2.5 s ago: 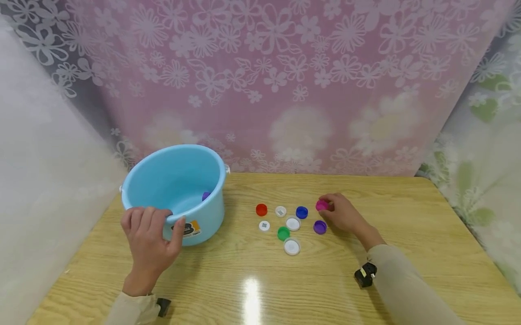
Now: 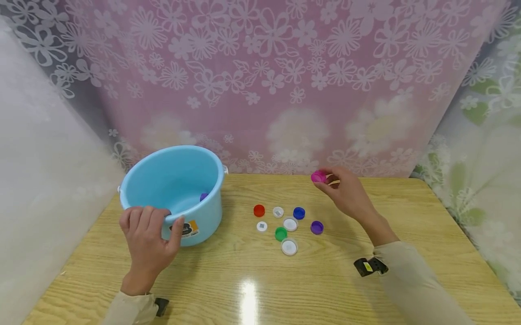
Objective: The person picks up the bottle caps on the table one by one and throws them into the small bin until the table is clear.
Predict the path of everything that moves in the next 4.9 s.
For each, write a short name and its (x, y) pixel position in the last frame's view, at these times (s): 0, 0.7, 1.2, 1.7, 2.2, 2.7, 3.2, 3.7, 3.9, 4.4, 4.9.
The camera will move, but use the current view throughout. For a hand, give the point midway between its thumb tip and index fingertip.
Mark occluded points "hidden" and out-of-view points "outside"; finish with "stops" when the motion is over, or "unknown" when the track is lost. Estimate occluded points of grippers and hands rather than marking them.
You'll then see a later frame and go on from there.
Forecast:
pink bottle cap: (318, 177) (300, 168) (281, 165) (260, 165) (235, 166) (214, 171) (204, 170) (200, 176) (200, 177) (200, 177) (201, 183)
right hand: (322, 178) (304, 169) (284, 165) (263, 166) (239, 168) (218, 171) (208, 173) (204, 176) stops

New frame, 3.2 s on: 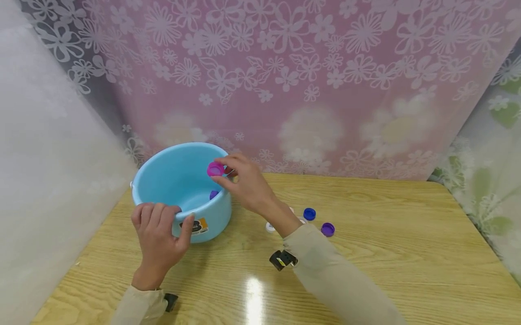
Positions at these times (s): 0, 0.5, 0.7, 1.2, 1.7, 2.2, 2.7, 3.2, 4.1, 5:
pink bottle cap: (216, 169) (211, 174) (211, 175) (211, 176) (212, 181) (199, 195) (184, 210) stops
right hand: (220, 172) (215, 175) (215, 176) (215, 176) (217, 176) (228, 174) (272, 172) (318, 191) (335, 224) (332, 228)

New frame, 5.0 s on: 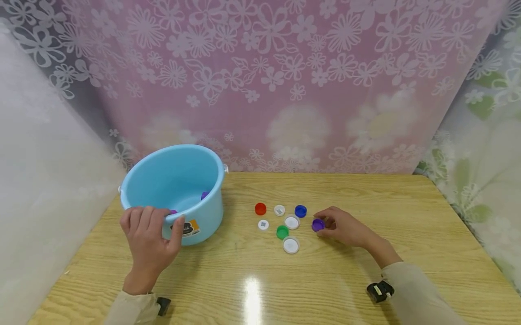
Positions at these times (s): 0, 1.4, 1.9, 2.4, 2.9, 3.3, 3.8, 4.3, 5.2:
purple bottle cap: (318, 225) (323, 214) (325, 199) (322, 187) (313, 177) (304, 171) (279, 169) (259, 167) (211, 170)
right hand: (322, 224) (327, 215) (330, 200) (327, 188) (319, 179) (309, 173) (285, 171) (265, 170) (218, 172)

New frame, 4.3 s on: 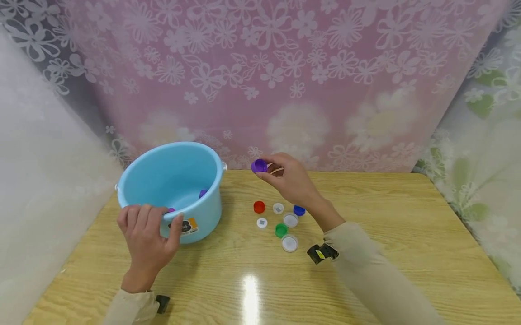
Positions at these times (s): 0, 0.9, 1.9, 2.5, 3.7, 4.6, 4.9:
purple bottle cap: (259, 166) (210, 169) (199, 174) (199, 175) hidden hidden hidden
right hand: (264, 168) (216, 171) (204, 175) (204, 174) (267, 176) (306, 203) (305, 205)

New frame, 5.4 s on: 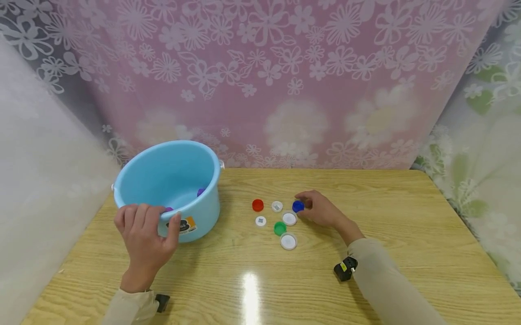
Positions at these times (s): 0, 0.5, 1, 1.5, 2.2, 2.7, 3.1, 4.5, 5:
blue bottle cap: (298, 207) (298, 206) (299, 206) (301, 195) (301, 176) (284, 165) (263, 158) (197, 164) (197, 164)
right hand: (301, 205) (301, 207) (301, 207) (305, 194) (303, 176) (289, 164) (268, 158) (204, 165) (203, 165)

